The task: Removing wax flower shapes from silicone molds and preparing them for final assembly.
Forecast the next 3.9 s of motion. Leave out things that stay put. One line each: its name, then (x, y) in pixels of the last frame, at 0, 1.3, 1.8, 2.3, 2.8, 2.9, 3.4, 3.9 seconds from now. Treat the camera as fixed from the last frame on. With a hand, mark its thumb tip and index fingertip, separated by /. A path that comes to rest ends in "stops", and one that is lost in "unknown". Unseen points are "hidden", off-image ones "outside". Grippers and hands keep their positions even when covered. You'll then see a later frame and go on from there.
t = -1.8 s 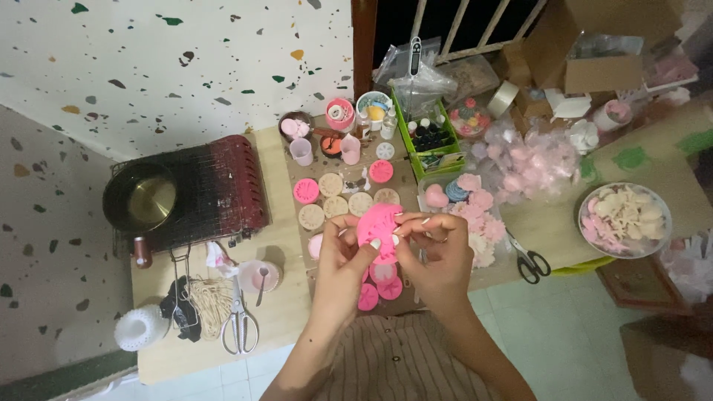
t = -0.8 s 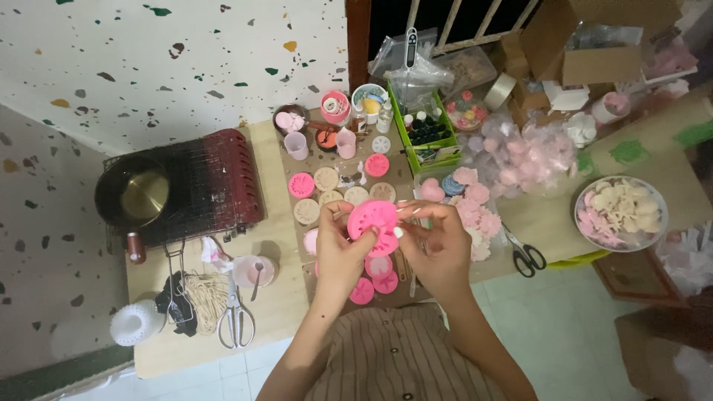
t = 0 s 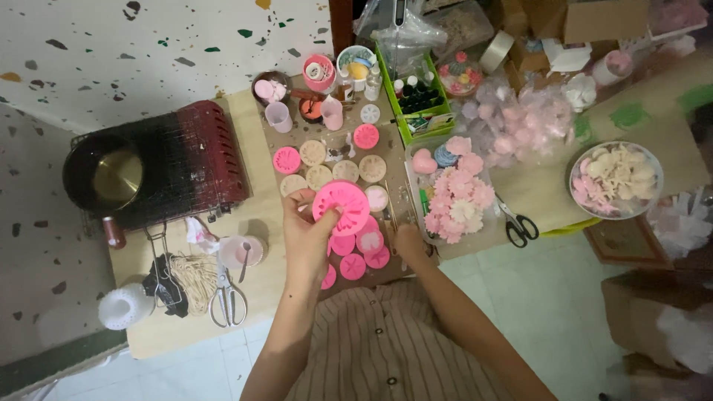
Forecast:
empty pink silicone flower mold: (341, 208) (356, 210) (368, 226) (370, 229) (368, 229) (370, 228) (368, 225) (369, 221)
long wooden skewer: hidden (448, 199) (483, 199) (472, 208) (438, 227) (446, 232) (457, 247) (419, 221)
left hand: (336, 209)/(313, 193) (349, 212)/(325, 189) (365, 231)/(338, 190) (368, 234)/(343, 194) (366, 231)/(341, 193) (366, 231)/(341, 193) (365, 233)/(337, 197) (362, 226)/(341, 198)
right hand: (394, 231)/(397, 231) (448, 197)/(451, 185) (417, 219)/(443, 203) (417, 225)/(440, 207) (411, 227)/(435, 216) (411, 228)/(436, 218) (398, 231)/(417, 218) (392, 226)/(402, 213)

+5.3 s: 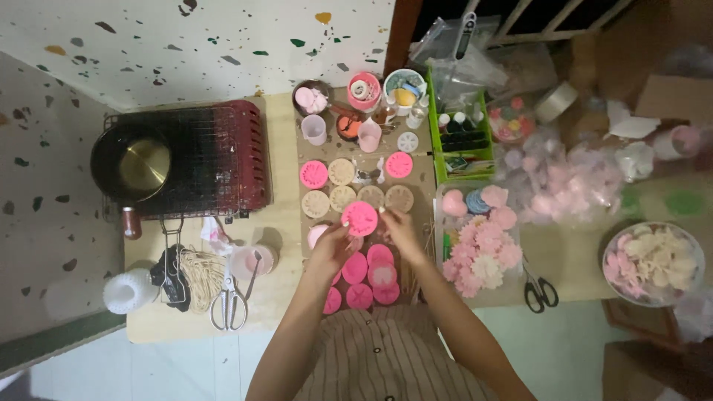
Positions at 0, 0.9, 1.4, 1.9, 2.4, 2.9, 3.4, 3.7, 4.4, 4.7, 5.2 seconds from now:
empty pink silicone flower mold: (360, 218) (367, 166) (362, 162) stops
left hand: (347, 225)/(349, 219) (312, 238)/(310, 229) (294, 252)/(295, 245) (295, 254)/(296, 245) (285, 253)/(292, 250) (288, 255)/(294, 252) (284, 265)/(290, 261) stops
right hand: (383, 211)/(378, 212) (376, 172)/(379, 166) (379, 154)/(374, 147) (381, 153)/(374, 148) (399, 149)/(403, 151) (396, 160)/(402, 155) (396, 147)/(389, 140) (395, 150)/(386, 144) (399, 182)/(403, 181) (384, 227)/(392, 210) (388, 238)/(397, 211)

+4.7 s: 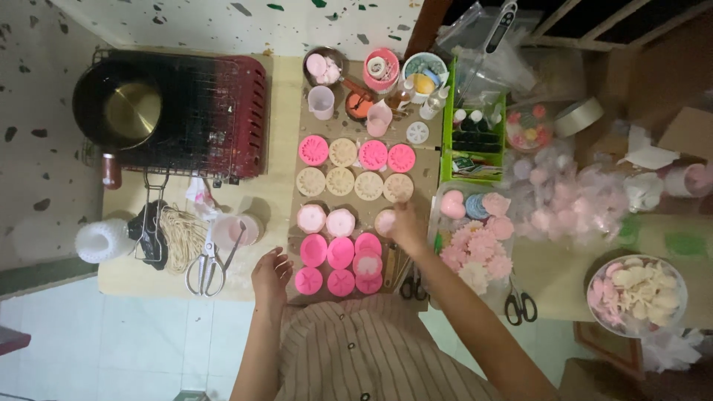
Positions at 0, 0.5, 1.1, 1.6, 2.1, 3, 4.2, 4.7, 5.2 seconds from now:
beige silicone flower mold: (388, 223) (395, 222) (297, 270) (283, 284) (293, 275) (327, 256) (426, 274) (422, 307) (438, 278)
pale pink wax flower: (387, 223) (395, 222) (297, 268) (283, 283) (293, 275) (327, 253) (426, 272) (424, 301) (438, 276)
left hand: (272, 255)/(280, 249) (274, 252)/(284, 248) (298, 271)/(296, 262) (268, 276)/(277, 274) (287, 274)/(290, 266) (324, 264)/(326, 247) (429, 294)/(430, 263) (430, 340)/(443, 310) (440, 283)/(448, 260)
right hand: (386, 225)/(397, 209) (389, 239)/(404, 213) (398, 232)/(401, 215) (402, 178)/(413, 148) (403, 185)/(419, 157) (391, 273)/(401, 278) (443, 293)/(441, 281) (444, 336)/(435, 326) (438, 320)/(441, 300)

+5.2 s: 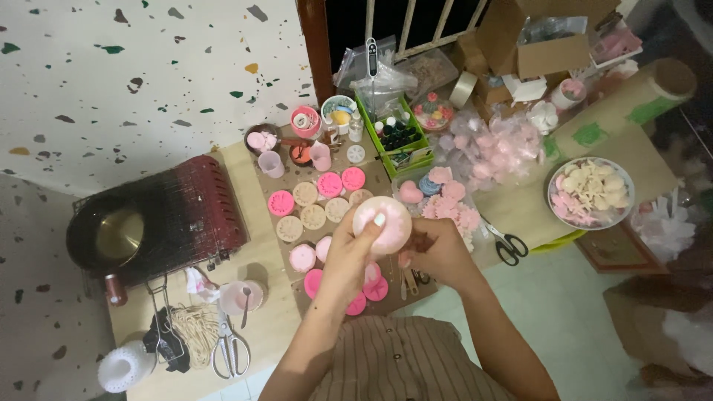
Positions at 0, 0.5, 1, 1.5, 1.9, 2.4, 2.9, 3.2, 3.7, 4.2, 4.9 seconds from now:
beige silicone flower mold: (382, 225) (384, 252) (380, 241) (380, 229) (384, 241) (386, 228) (389, 234) (383, 218) (388, 228) (386, 231) (318, 251)
pale pink wax flower: (383, 225) (384, 253) (381, 245) (380, 232) (384, 242) (387, 230) (387, 235) (393, 223) (392, 237) (404, 233) (465, 234)
left hand: (377, 221)/(380, 207) (375, 248)/(384, 232) (378, 239)/(378, 214) (374, 228)/(381, 217) (377, 236)/(386, 230) (374, 224)/(383, 222) (371, 221)/(384, 226) (381, 225)/(384, 221) (379, 228)/(388, 227) (374, 233)/(382, 232) (302, 250)/(308, 244)
right hand: (398, 256)/(396, 243) (407, 273)/(411, 266) (395, 257)/(396, 258) (397, 249)/(395, 236) (400, 259)/(399, 258) (393, 256)/(394, 238) (403, 257)/(403, 247) (400, 257)/(428, 207) (381, 252)/(397, 209) (388, 243)/(404, 214) (472, 230)/(473, 222)

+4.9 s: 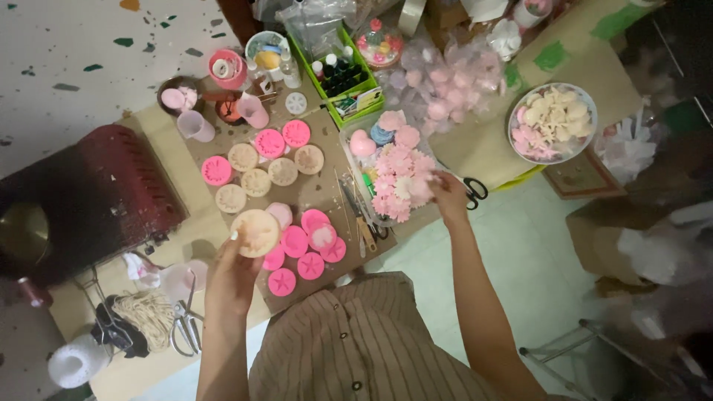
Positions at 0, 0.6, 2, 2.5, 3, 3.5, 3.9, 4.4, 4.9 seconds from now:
beige silicone flower mold: (255, 233) (231, 248) (140, 309) (152, 285) (160, 264) (182, 251) (200, 240) (239, 235) (273, 257)
left hand: (234, 236)/(243, 226) (209, 260)/(217, 248) (121, 327)/(127, 311) (137, 304)/(135, 288) (146, 281)/(144, 266) (172, 267)/(176, 248) (206, 261)/(197, 243) (242, 255)/(233, 237) (277, 270)/(278, 258)
right hand: (430, 182)/(431, 173) (364, 179)/(359, 169) (241, 263)/(237, 257) (237, 265)/(242, 259) (207, 260)/(198, 232) (205, 258)/(199, 231) (215, 250)/(216, 222) (252, 240)/(257, 211) (275, 265)/(278, 241)

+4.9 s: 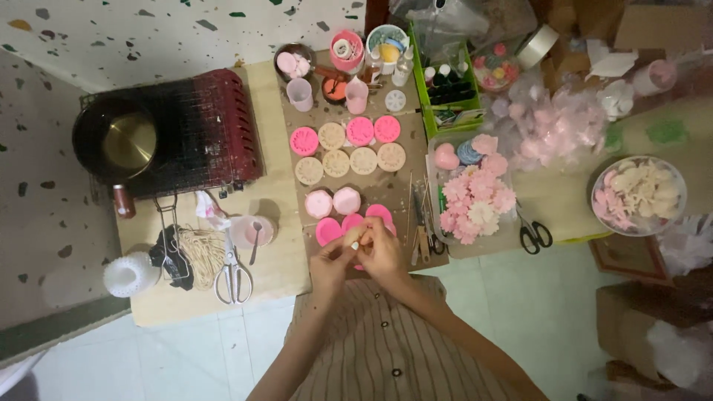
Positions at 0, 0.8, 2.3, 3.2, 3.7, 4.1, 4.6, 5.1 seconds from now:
beige silicone flower mold: (353, 236) (369, 199) (362, 183) (365, 196) stops
pink silicone mold with wax: (375, 229) (375, 229) (375, 229) (371, 226) (375, 280) (373, 258) (371, 254) (372, 228)
left hand: (352, 249)/(353, 238) (358, 213)/(355, 200) (304, 248)/(300, 246) (369, 229)/(368, 222) (374, 288)/(382, 269) (370, 269)/(378, 250) (367, 246)/(376, 237) (363, 224)/(373, 214)
right hand: (355, 245)/(366, 223) (380, 204)/(383, 198) (369, 187)/(367, 180) (384, 233)/(389, 211) (394, 277)/(393, 277) (391, 255)/(388, 256) (387, 263)/(390, 264) (392, 230)/(386, 234)

